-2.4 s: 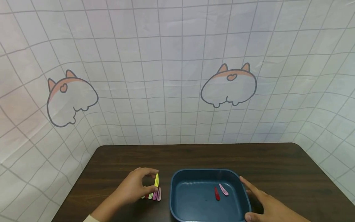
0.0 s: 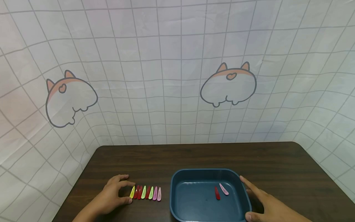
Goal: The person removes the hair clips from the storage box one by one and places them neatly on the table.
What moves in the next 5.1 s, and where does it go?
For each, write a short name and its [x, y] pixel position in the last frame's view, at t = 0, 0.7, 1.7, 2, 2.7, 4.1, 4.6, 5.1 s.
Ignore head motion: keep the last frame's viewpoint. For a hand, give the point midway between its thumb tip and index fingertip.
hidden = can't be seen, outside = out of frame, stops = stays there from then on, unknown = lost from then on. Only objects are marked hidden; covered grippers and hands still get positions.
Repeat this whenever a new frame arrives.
left hand: [136, 190] [140, 185] [168, 180] [177, 181] [190, 184] [214, 188] [217, 190] [215, 192]

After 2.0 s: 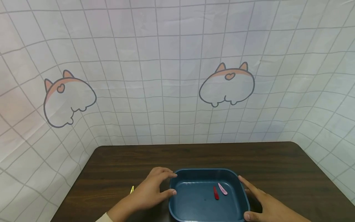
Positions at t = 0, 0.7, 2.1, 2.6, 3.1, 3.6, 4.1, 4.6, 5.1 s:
left hand: [177, 181] [190, 184] [213, 188] [216, 189] [214, 192] stops

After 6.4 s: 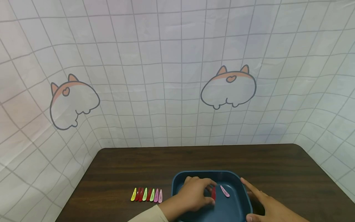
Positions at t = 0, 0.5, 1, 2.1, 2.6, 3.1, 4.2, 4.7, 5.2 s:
red hair clip: [214, 194] [208, 187] [196, 181] [173, 180] [163, 179] [154, 182] [138, 188] [132, 193] [132, 193]
left hand: [214, 191] [208, 183] [197, 178] [174, 176] [164, 176] [156, 178] [141, 184] [137, 188] [135, 190]

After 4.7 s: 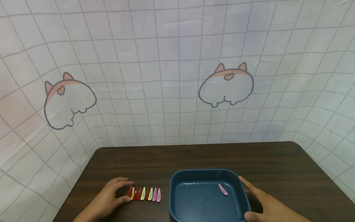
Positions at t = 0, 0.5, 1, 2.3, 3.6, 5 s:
left hand: [134, 188] [133, 190] [133, 189] [160, 177] [191, 183] [214, 188]

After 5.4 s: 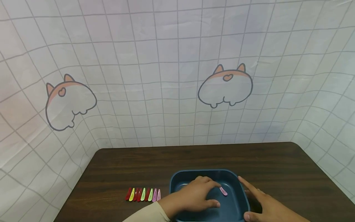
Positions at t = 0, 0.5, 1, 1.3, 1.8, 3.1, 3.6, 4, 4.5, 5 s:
pink hair clip: [223, 191] [223, 190] [223, 189] [222, 191] [220, 197] [219, 202] [219, 202] [219, 202] [218, 202] [212, 197]
left hand: [219, 192] [220, 193] [222, 196] [221, 198] [219, 200] [220, 199] [220, 199] [220, 200] [219, 201] [213, 194]

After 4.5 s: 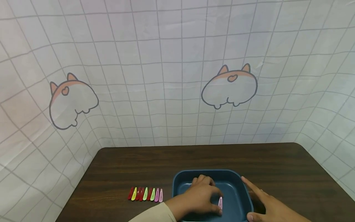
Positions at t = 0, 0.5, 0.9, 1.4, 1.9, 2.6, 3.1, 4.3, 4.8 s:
pink hair clip: [220, 203] [214, 198] [205, 188] [192, 182] [179, 180] [159, 184] [147, 186] [127, 191] [126, 193]
left hand: [221, 202] [215, 195] [205, 185] [193, 179] [180, 177] [162, 180] [150, 182] [132, 188] [131, 190]

